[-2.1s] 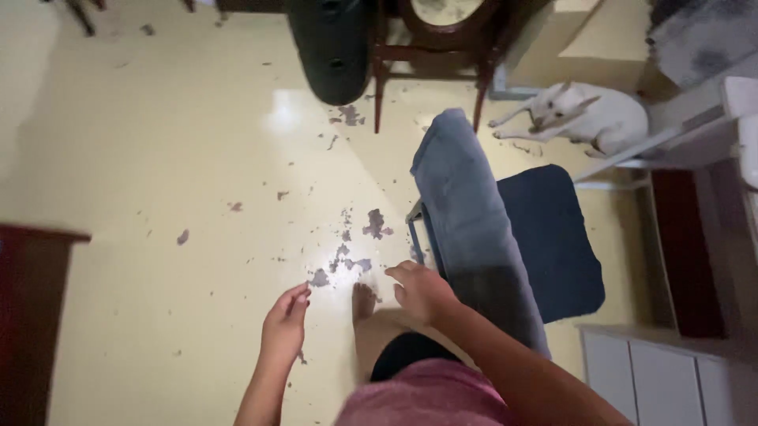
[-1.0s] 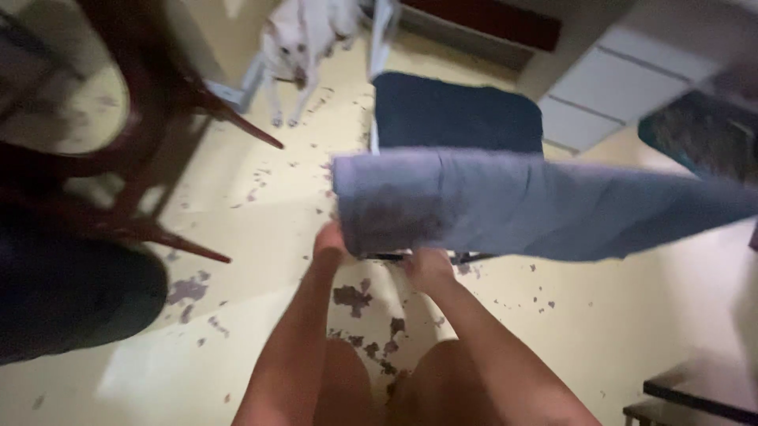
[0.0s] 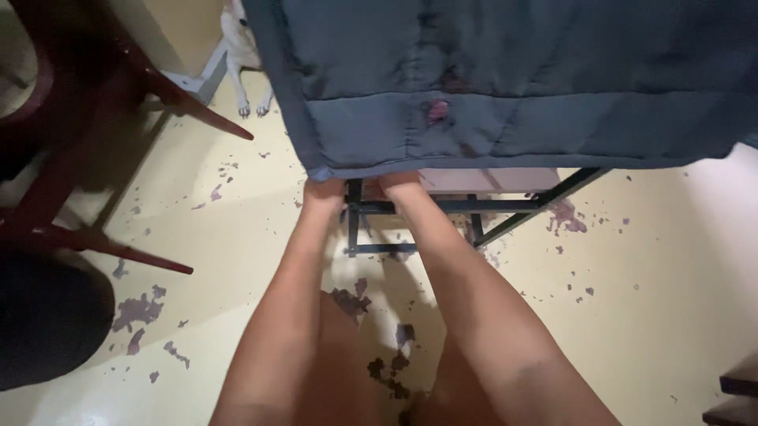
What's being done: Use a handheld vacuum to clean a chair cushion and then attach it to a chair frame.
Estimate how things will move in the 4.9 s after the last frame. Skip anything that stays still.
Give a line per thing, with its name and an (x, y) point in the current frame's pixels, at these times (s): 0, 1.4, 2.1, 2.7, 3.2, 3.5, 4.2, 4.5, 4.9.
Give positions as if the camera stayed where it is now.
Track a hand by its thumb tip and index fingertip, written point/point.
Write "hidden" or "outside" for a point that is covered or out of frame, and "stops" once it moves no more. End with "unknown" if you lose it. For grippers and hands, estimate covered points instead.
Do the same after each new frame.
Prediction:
left hand: (346, 166)/(343, 161) (336, 138)/(350, 137) (335, 223)/(338, 211) (370, 236)/(379, 239) (349, 226)/(356, 226) (368, 232)/(375, 235) (389, 225)/(397, 222) (369, 242)/(375, 246) (364, 245)/(368, 248)
right hand: (374, 154)/(376, 147) (370, 192)/(376, 173) (393, 245)/(393, 243) (373, 251)/(375, 255) (399, 238)/(398, 243) (412, 230)/(410, 219) (394, 220)/(399, 210) (411, 234)/(402, 229) (374, 230)/(373, 231)

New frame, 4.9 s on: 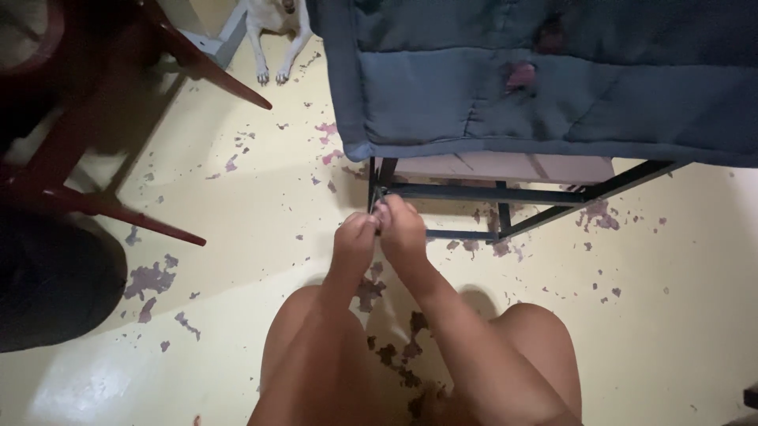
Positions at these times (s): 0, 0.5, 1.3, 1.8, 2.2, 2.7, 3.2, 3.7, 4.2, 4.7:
left hand: (371, 220)/(375, 223) (381, 208)/(383, 218) (372, 207)/(372, 203) (376, 208)/(371, 214) (389, 207)/(386, 208) (382, 206)/(383, 200) (380, 199)/(381, 197) (377, 201)/(377, 198) (381, 205)/(378, 203) (376, 202)/(371, 203)
right hand: (382, 205)/(380, 206) (389, 207)/(383, 205) (388, 205)/(387, 195) (411, 191)/(416, 195) (391, 209)/(384, 197) (391, 201)/(388, 205) (386, 203)/(388, 201) (388, 206)/(385, 205) (387, 208)/(386, 205) (395, 199)/(402, 199)

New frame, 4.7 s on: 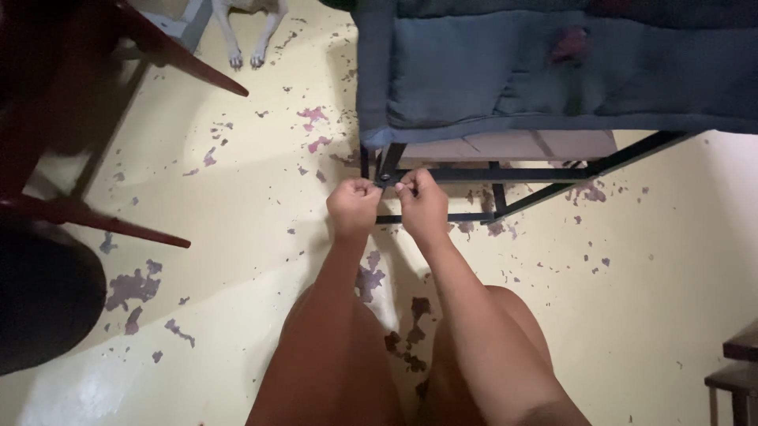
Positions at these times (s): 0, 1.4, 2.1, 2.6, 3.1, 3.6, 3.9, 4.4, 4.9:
left hand: (377, 189)/(371, 189) (612, 171)/(603, 170) (667, 108)/(654, 105) (653, 94)/(648, 116) (630, 174)/(624, 184) (609, 159)/(602, 168) (607, 154)/(602, 156) (640, 146)/(635, 138) (588, 173)/(567, 163)
right hand: (398, 184)/(405, 184) (644, 138)/(647, 120) (690, 107)/(677, 106) (687, 112)/(682, 92) (643, 138)/(641, 121) (623, 143)/(616, 134) (630, 142)/(624, 126) (621, 152)/(616, 136) (620, 152)/(612, 137)

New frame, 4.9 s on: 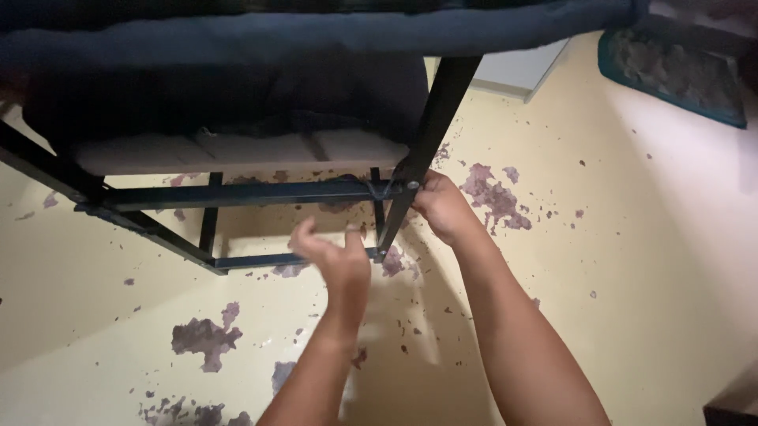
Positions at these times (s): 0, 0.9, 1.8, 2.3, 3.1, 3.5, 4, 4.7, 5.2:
left hand: (348, 228)/(318, 218) (411, 258)/(417, 269) (425, 251)/(429, 250) (406, 250)/(413, 241) (367, 225)/(395, 225) (384, 211)/(393, 211) (399, 244)/(407, 193) (386, 220)/(404, 204) (392, 229)/(396, 232)
right hand: (406, 198)/(398, 180) (443, 199)/(437, 206) (418, 226)/(415, 219) (405, 217)/(407, 211) (403, 214)/(406, 217) (396, 207)/(399, 212) (402, 211)/(406, 222) (405, 200)/(416, 209) (399, 219)/(404, 229)

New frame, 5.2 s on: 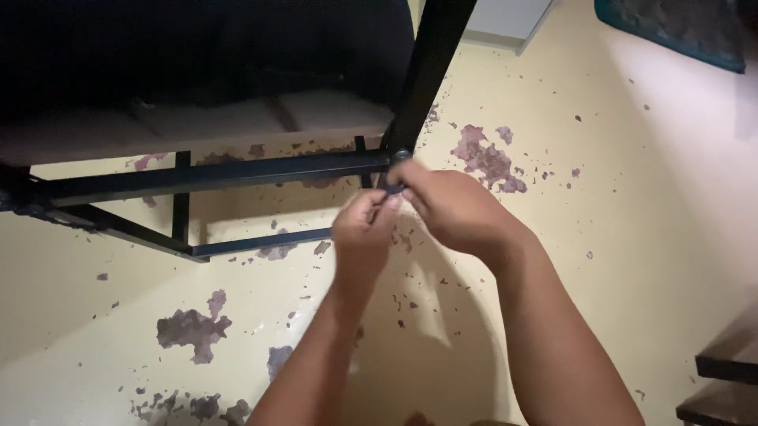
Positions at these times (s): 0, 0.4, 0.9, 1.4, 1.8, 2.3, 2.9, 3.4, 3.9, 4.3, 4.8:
left hand: (395, 203)/(399, 206) (366, 183)/(369, 186) (410, 195)/(408, 191) (401, 189)/(407, 173) (402, 178)/(401, 168) (399, 180)/(398, 179) (403, 177)/(399, 168) (404, 177)/(401, 170) (409, 178)/(403, 173) (392, 175)/(389, 175) (346, 152)/(336, 142)
right hand: (405, 192)/(410, 202) (431, 163)/(438, 155) (411, 185)/(404, 179) (420, 180)/(414, 179) (411, 180)/(412, 178) (416, 177)/(415, 171) (414, 178)/(416, 173) (419, 176)/(417, 178) (421, 173)/(418, 174) (432, 162)/(435, 154) (442, 135)/(437, 127)

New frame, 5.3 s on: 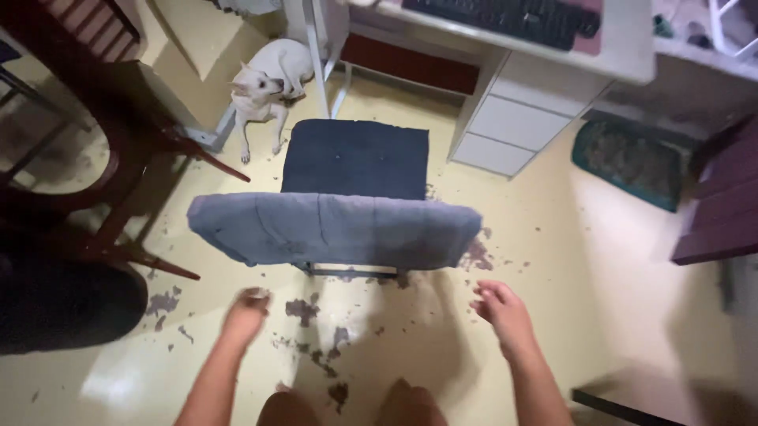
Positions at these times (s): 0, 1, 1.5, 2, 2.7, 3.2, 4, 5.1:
blue-grey quilted cushion pad: (336, 231) (323, 267) (329, 105) (328, 164) (347, 153) (349, 146) (349, 136) (353, 102)
black metal-framed chair: (353, 207) (353, 207) (353, 207) (353, 207) (353, 207) (353, 207) (353, 207) (351, 178)
left hand: (268, 296)/(260, 292) (165, 213)/(184, 220) (141, 26)/(144, 17) (175, 88)/(192, 93) (273, 168)/(248, 169) (275, 169)/(265, 166) (250, 131)/(239, 136) (268, 149)/(275, 155)
right hand: (486, 293)/(478, 287) (462, 214)/(458, 206) (463, 43)/(468, 28) (486, 120)/(479, 119) (418, 180)/(430, 170) (418, 183)/(421, 191) (434, 160)/(440, 161) (432, 160)/(430, 165)

